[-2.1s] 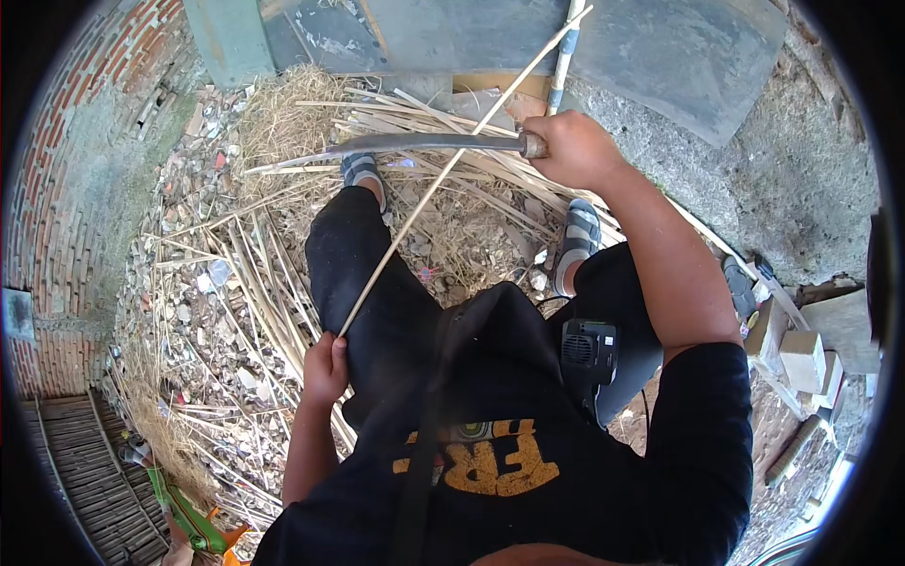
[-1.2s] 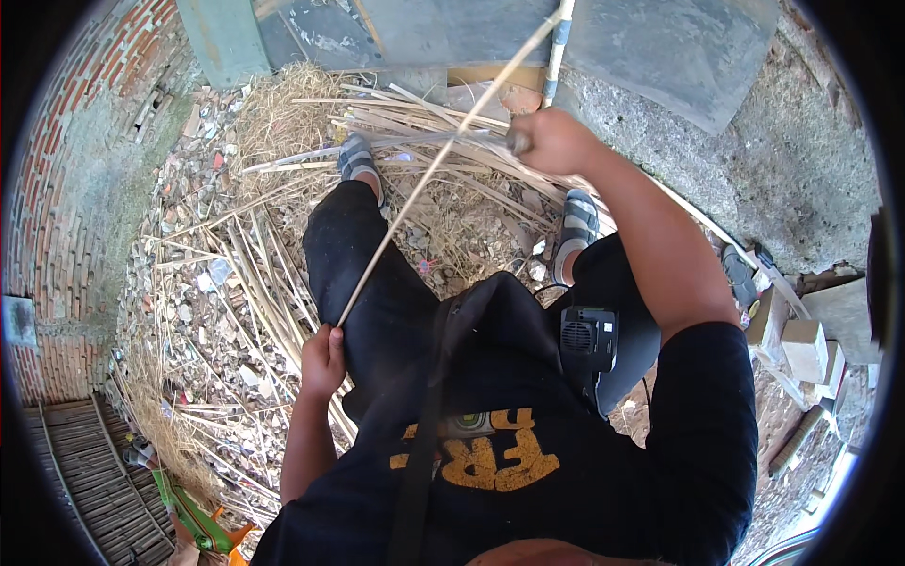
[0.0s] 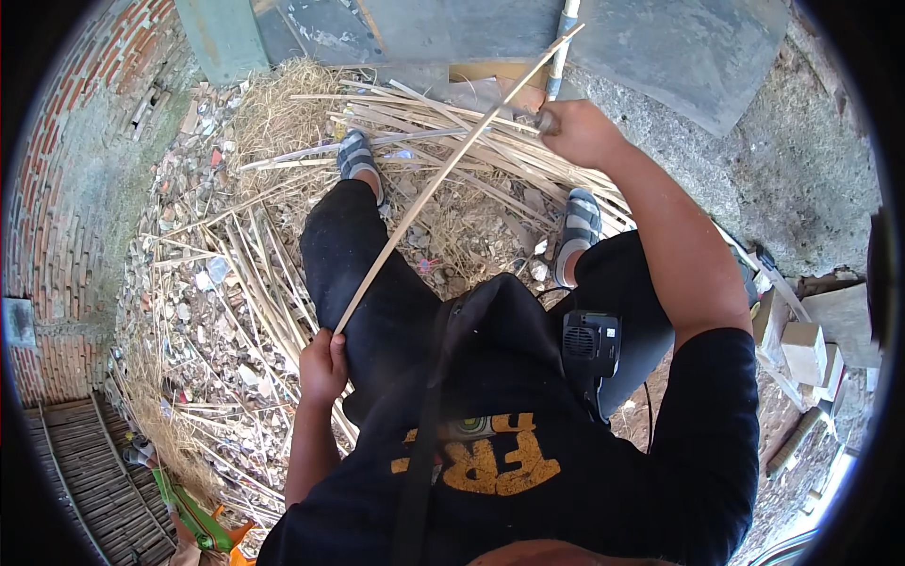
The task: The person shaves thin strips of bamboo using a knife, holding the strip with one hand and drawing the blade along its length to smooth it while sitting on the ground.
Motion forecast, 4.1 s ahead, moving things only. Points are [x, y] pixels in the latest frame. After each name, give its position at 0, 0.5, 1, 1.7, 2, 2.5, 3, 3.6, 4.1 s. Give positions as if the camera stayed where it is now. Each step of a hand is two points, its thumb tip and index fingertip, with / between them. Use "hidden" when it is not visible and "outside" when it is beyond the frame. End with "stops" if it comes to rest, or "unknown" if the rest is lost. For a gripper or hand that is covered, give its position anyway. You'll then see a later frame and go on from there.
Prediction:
long knife with wooden handle: [460, 109] [440, 130] [440, 127] [444, 123] [442, 123] [437, 125] [560, 81] [662, 18] [432, 156]
thin bamboo strip: [443, 173] [441, 177] [440, 176] [443, 158] [441, 159] [439, 154] [425, 150] stops
right hand: [550, 137]/[546, 122] [532, 151]/[525, 136] [524, 155]/[520, 136] [535, 146]/[539, 131] [531, 146]/[536, 131] [531, 151]/[533, 131] [561, 81]/[574, 80] [613, 60]/[624, 71] [536, 151]/[531, 136]

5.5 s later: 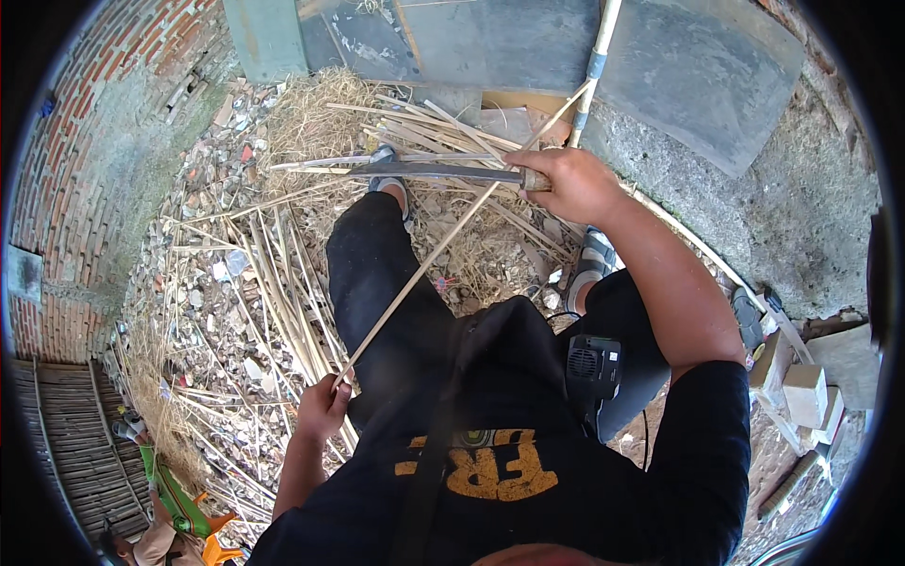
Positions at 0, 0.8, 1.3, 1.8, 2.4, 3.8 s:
long knife with wooden handle: [447, 171] [450, 166] [454, 177] [498, 135] [467, 168] [500, 135]
thin bamboo strip: [461, 224] [461, 206] [460, 191] [460, 193] [466, 205] [481, 207]
left hand: [350, 383]/[341, 394] [355, 353]/[352, 362] [357, 342]/[353, 357] [357, 343]/[351, 356] [357, 343]/[350, 352] [355, 338]/[348, 346]
right hand: [530, 194]/[509, 158] [530, 194]/[529, 169] [534, 201]/[537, 179] [553, 177]/[556, 163] [556, 184]/[553, 173] [578, 176]/[574, 161]

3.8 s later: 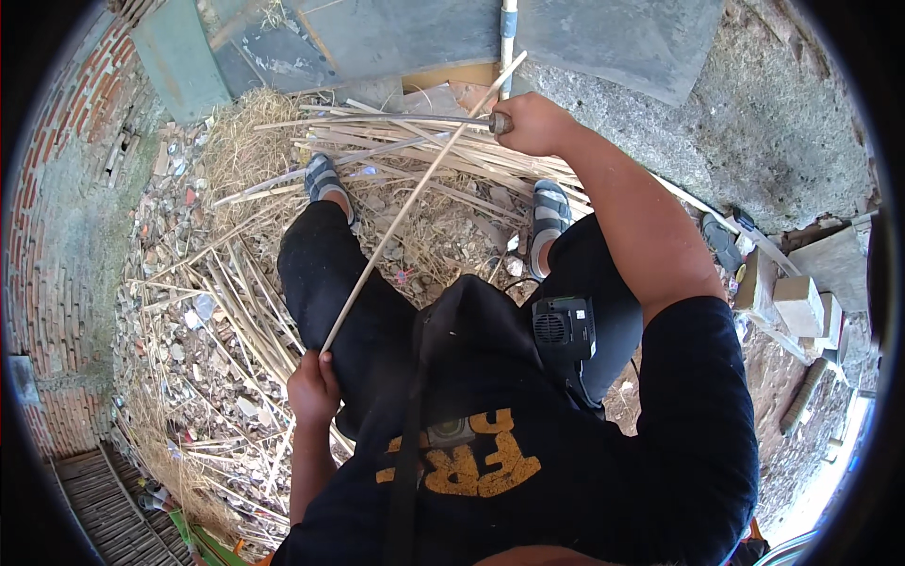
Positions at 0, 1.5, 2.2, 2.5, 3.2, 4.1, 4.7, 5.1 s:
long knife with wooden handle: [417, 117] [420, 94] [427, 83] [407, 124] [392, 140] [399, 119] [402, 122] [394, 132]
thin bamboo strip: [416, 194] [401, 188] [396, 180] [390, 193] [386, 194] [380, 193] [394, 200] [383, 191]
left hand: [325, 355]/[322, 364] [318, 355]/[318, 368] [315, 349]/[320, 369] [308, 364]/[318, 383] [306, 362]/[312, 381] [321, 336]/[318, 351] [323, 339]/[317, 353] [326, 343]/[320, 363]
right hand: [506, 138]/[500, 125] [505, 123]/[503, 110] [501, 114]/[498, 98] [494, 134]/[486, 119] [492, 144]/[482, 127] stops

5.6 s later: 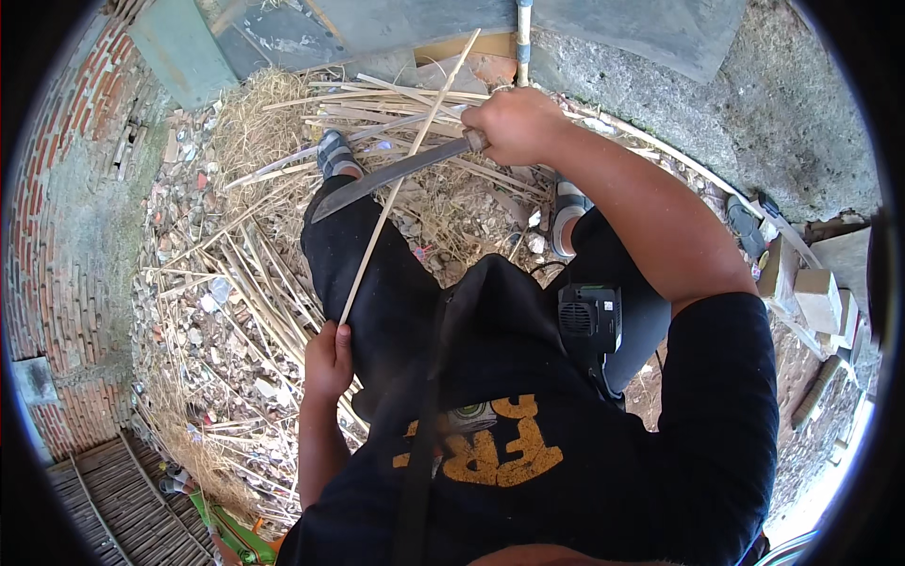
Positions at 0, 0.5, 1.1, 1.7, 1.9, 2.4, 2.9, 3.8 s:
long knife with wooden handle: [399, 170] [407, 118] [410, 114] [392, 171] [415, 90] [417, 84] [403, 125] [412, 92]
right hand: [496, 146]/[483, 129] [501, 122]/[490, 107] [505, 128]/[501, 115] [493, 153]/[485, 136] [505, 118]/[499, 104] [516, 110]/[507, 94] [501, 127]/[494, 115] [508, 113]/[498, 103]

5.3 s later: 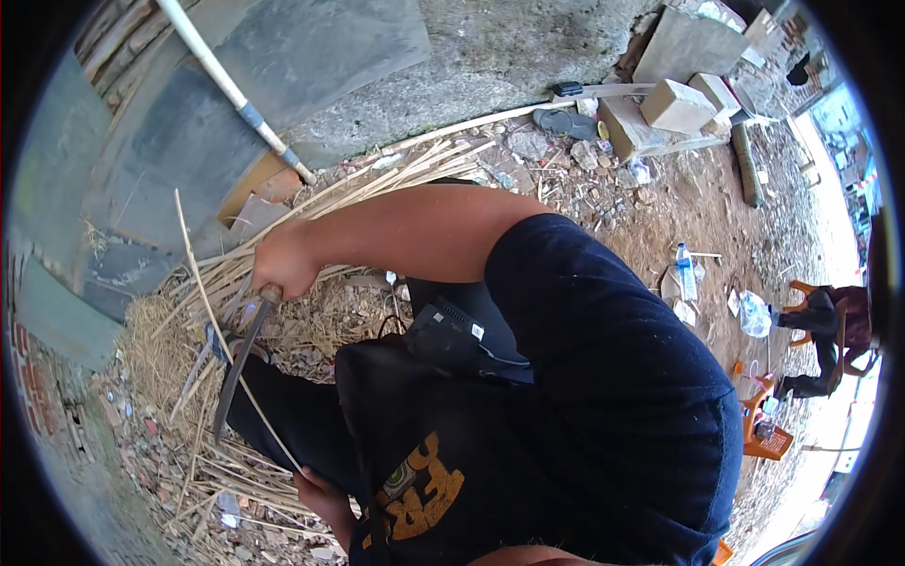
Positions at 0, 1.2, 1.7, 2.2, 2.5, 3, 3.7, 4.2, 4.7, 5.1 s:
long knife with wooden handle: [238, 361] [239, 310] [244, 302] [244, 297] [242, 293] [233, 272] [228, 273] [218, 237] [211, 270] [229, 267]
thin bamboo strip: [222, 341] [208, 341] [211, 341] [214, 333] [225, 324] [232, 312] [228, 312] [233, 300] [229, 309] [243, 306]
left hand: [302, 465]/[311, 471] [292, 465]/[293, 469] [289, 465]/[291, 473] [290, 461]/[292, 467] [295, 455]/[299, 466] [300, 453]/[303, 463] [290, 465]/[299, 472] [278, 448]/[287, 460] [283, 453]/[292, 465] [288, 453]/[297, 466]
right hand: [288, 297]/[279, 288] [306, 258]/[295, 243] [308, 250]/[293, 237] [310, 240]/[295, 232] [313, 242]/[300, 228] [312, 236]/[299, 219] [308, 233]/[299, 215] [295, 223]/[297, 203] [285, 242]/[283, 220] [295, 242]/[290, 222]

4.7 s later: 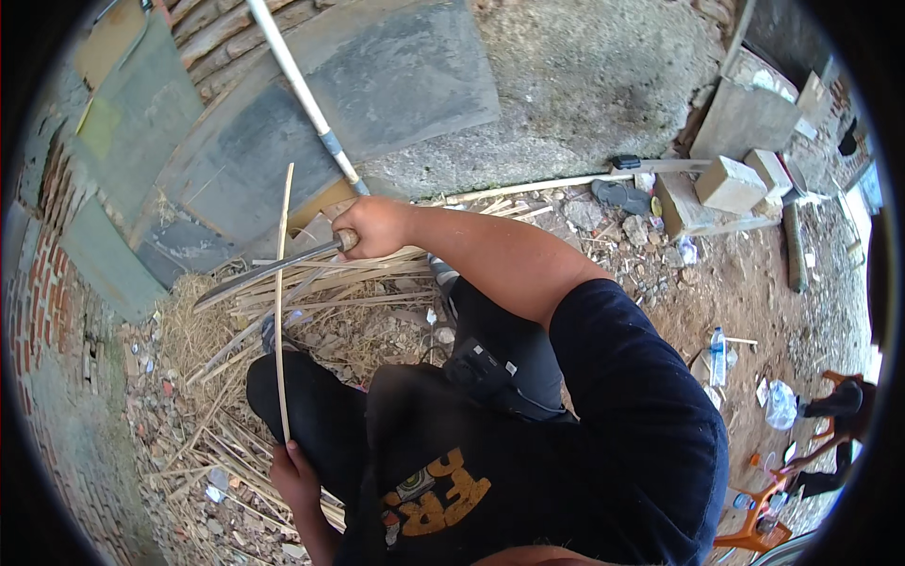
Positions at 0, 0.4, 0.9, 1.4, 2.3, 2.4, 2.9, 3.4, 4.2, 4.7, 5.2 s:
long knife with wooden handle: [273, 266] [289, 268] [274, 290] [280, 305] [288, 325] [272, 322] [273, 319] [280, 340] [277, 292] [280, 321] [276, 284]
thin bamboo strip: [279, 304] [292, 305] [279, 312] [277, 315] [282, 309] [288, 312] stops
left hand: [289, 441]/[293, 455] [293, 442]/[298, 456] [291, 442]/[292, 452] [287, 443]/[290, 453] [298, 445]/[304, 455] stops
right hand: [344, 260]/[346, 241] [353, 263]/[352, 245] [346, 273]/[342, 258] [348, 279]/[342, 263] [353, 285]/[344, 272] [342, 286]/[332, 273] [340, 293]/[332, 284] [338, 294]/[330, 287] [340, 267]/[335, 259] [347, 282]/[338, 275] [342, 267]/[336, 256]

